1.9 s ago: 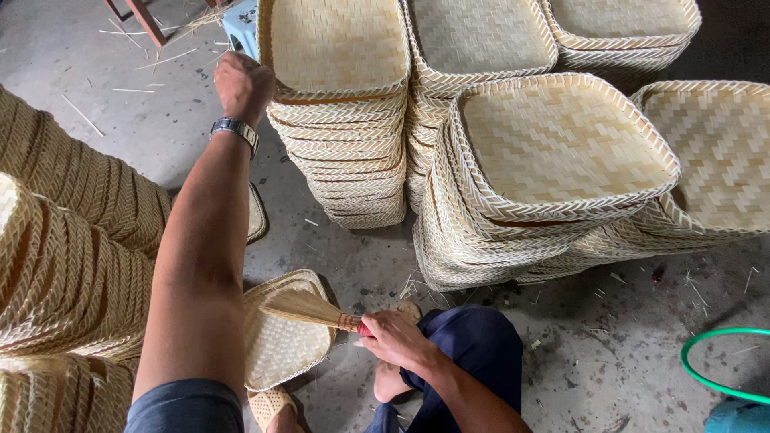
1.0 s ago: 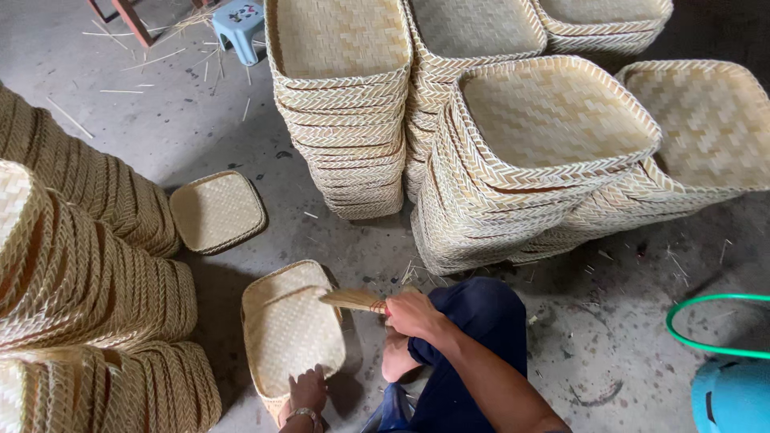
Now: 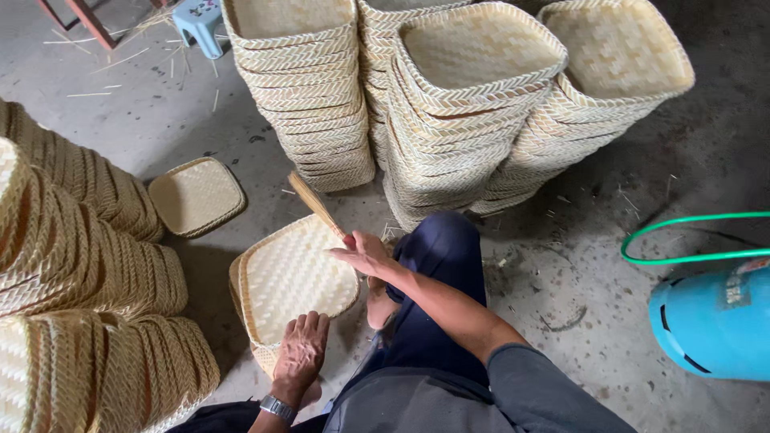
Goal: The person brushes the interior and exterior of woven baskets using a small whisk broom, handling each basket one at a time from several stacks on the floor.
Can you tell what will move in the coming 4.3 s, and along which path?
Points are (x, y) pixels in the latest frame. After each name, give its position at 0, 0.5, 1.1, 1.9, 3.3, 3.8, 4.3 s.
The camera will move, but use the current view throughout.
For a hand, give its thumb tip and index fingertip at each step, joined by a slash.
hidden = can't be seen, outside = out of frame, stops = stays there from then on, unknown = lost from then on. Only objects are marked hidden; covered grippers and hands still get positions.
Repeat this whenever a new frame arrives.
straw whisk broom with red handle: (322, 210) (328, 199) (331, 130) (315, 168) (306, 162) (263, 202) (264, 259)
square woven bamboo basket: (298, 279) (301, 281) (263, 275) (258, 254) (291, 249) (302, 254) (268, 229)
left hand: (319, 335)/(322, 327) (248, 312)/(235, 291) (201, 315)/(218, 310) (206, 290)/(218, 282) (252, 257)/(238, 247) (259, 262)/(262, 251) (228, 258)/(230, 243)
right hand: (334, 254)/(354, 248) (348, 247)/(364, 241) (385, 183)/(401, 186) (361, 205)/(364, 175) (314, 236)/(323, 220) (325, 236)/(313, 211) (315, 277)/(304, 268)

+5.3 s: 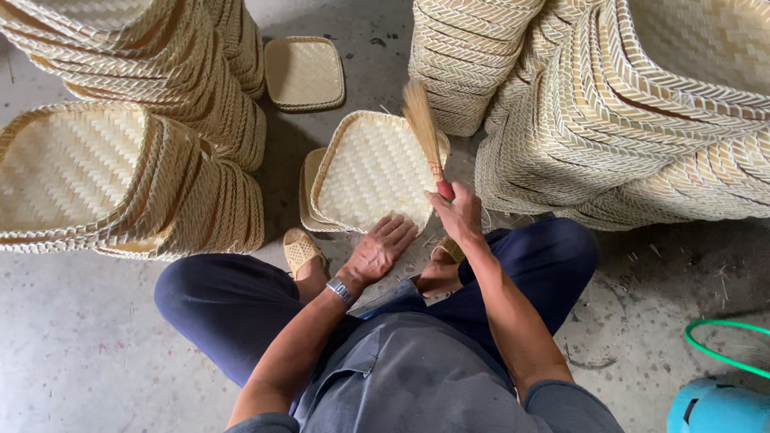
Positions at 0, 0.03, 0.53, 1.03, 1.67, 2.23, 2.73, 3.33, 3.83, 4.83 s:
straw whisk broom with red handle: (427, 138) (431, 140) (465, 142) (496, 170) (414, 221) (416, 214) (411, 184) (368, 158) (299, 181) (385, 120)
square woven bamboo basket: (378, 172) (380, 175) (401, 189) (424, 165) stops
square woven bamboo basket: (315, 192) (315, 192) (315, 192) (315, 192) (315, 192) (334, 187) (333, 178) (263, 176) (309, 159) (318, 152)
left hand: (405, 245)/(415, 225) (408, 248)/(419, 227) (353, 214)/(356, 217) (396, 227)/(384, 219) (340, 252)/(336, 241) (311, 221)/(316, 229) (302, 217)/(300, 217) (247, 209)/(229, 204) (268, 188)/(266, 183) (275, 184)/(273, 180)
right hand: (429, 192)/(441, 199) (431, 195)/(444, 201) (459, 196)/(474, 200) (498, 215)/(515, 208) (433, 228)/(432, 227) (440, 225)/(441, 228) (430, 210)/(439, 206) (397, 191)/(401, 174) (345, 206)/(338, 193) (413, 152)/(410, 138)

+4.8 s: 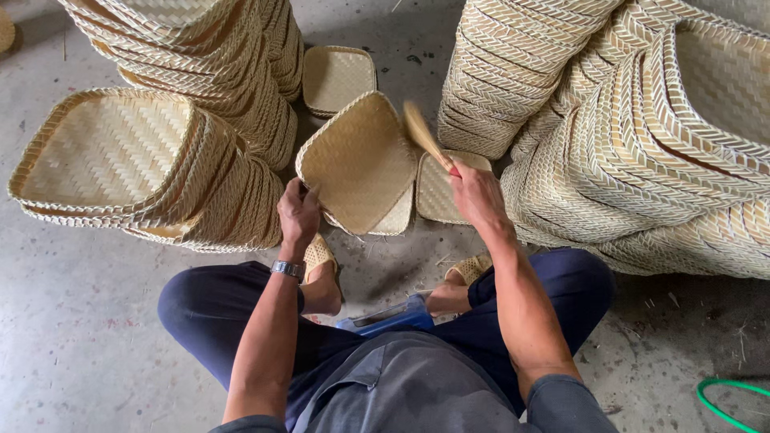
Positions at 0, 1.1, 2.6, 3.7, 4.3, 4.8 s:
straw whisk broom with red handle: (428, 138) (482, 111) (430, 128) (457, 193) (514, 172) (495, 175)
square woven bamboo basket: (357, 162) (391, 193) (351, 139) (357, 178) (440, 164) (464, 177)
left hand: (313, 189)/(311, 185) (340, 215)/(343, 217) (291, 183)/(303, 181) (319, 193)/(324, 191) (432, 205)/(432, 207) (443, 233)/(450, 225)
right hand: (452, 172)/(450, 158) (453, 175)/(463, 176) (469, 177)/(466, 158) (480, 226)/(484, 217) (520, 214)/(537, 203) (510, 215)/(524, 199)

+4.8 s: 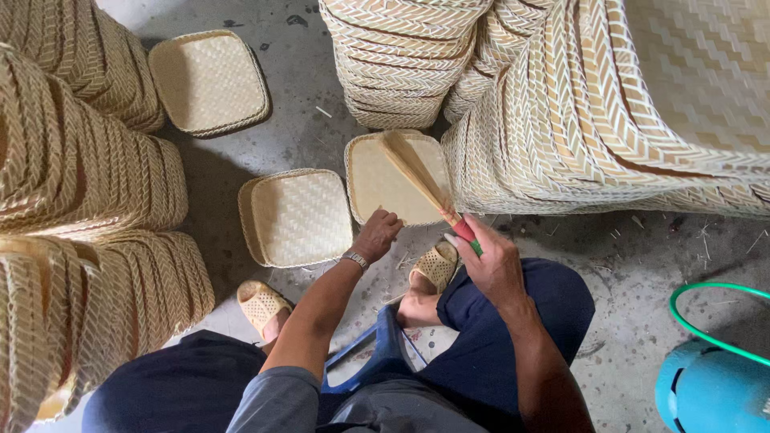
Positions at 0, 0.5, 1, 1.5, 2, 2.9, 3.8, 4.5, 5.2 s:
straw whisk broom with red handle: (427, 192) (412, 193) (406, 195) (403, 198) (365, 202) (383, 207) (388, 158) (318, 197) (302, 207)
square woven bamboo basket: (302, 218) (302, 218) (302, 218) (303, 221) (269, 231) (224, 256) (323, 294) (269, 270) (258, 254)
left hand: (396, 237)/(401, 225) (395, 227)/(403, 220) (379, 228)/(363, 211) (335, 266)/(339, 261) (257, 236)/(253, 234) (189, 280)/(184, 262) (212, 294)/(229, 266) (176, 301)/(181, 264) (178, 301)/(181, 269)
right hand: (455, 239)/(467, 214) (450, 246)/(459, 218) (444, 248)/(453, 220) (440, 245)/(448, 220) (407, 245)/(407, 214) (408, 241)/(413, 234) (403, 250)/(416, 237) (387, 228)/(376, 211) (382, 280)/(368, 261)

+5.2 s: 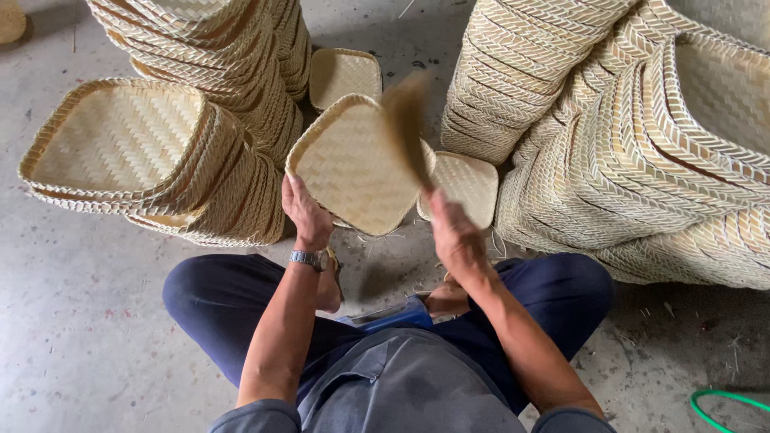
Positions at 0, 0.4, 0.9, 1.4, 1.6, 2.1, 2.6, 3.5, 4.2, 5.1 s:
straw whisk broom with red handle: (409, 135) (453, 152) (486, 147) (419, 160) (399, 257) (396, 241) (481, 154) (429, 198) (428, 210) (430, 206)
square woven bamboo basket: (359, 165) (378, 187) (426, 196) (390, 188) (375, 188) (349, 164) (367, 161) (459, 199) stops
left hand: (291, 176)/(298, 160) (324, 199)/(308, 184) (358, 253)/(341, 212) (377, 215)/(368, 203) (354, 206)/(345, 191) (308, 189)/(304, 179) (359, 205)/(360, 194) (425, 243)/(427, 238) (426, 236)/(434, 230) (381, 221)/(365, 214)
right hand: (442, 213)/(439, 190) (444, 213)/(446, 206) (470, 208)/(474, 190) (436, 231)/(429, 216) (430, 232)/(424, 216) (429, 269)/(422, 252) (506, 209)/(507, 205) (461, 238)/(473, 228) (462, 249)/(471, 236) (464, 244)/(474, 226)

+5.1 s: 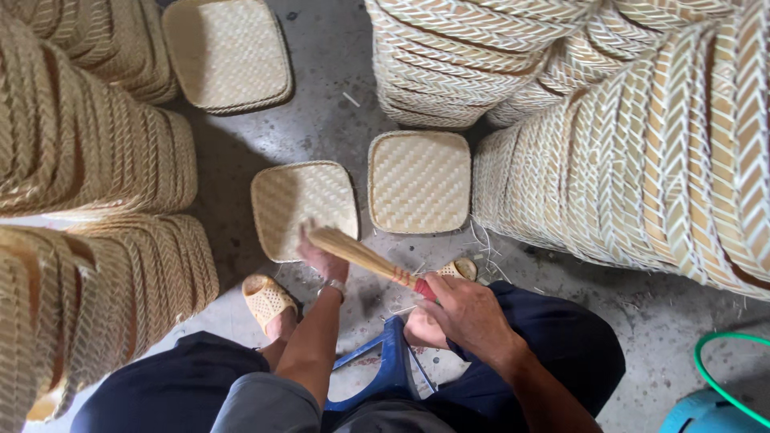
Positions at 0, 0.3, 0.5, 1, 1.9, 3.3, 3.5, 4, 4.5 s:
straw whisk broom with red handle: (367, 259) (371, 259) (370, 258) (376, 242) (271, 217) (317, 358) (312, 211) (407, 194) (334, 219)
square woven bamboo basket: (304, 210) (304, 210) (300, 212) (260, 199) (265, 281) (245, 285) (282, 304) (313, 314) (292, 321)
left hand: (331, 229)/(311, 223) (289, 254)/(263, 266) (284, 248)/(278, 254) (236, 227)/(238, 223) (216, 294)/(213, 275) (213, 299)/(212, 285) (223, 305)/(221, 285) (227, 287)/(202, 266) (335, 303)/(326, 277)
right hand: (420, 305)/(429, 277) (424, 303)/(428, 272) (424, 302)/(425, 272) (405, 282)/(409, 256) (347, 246)/(345, 228) (364, 362)/(350, 353) (372, 296)/(378, 267) (384, 289)/(397, 264) (353, 306)/(362, 288)

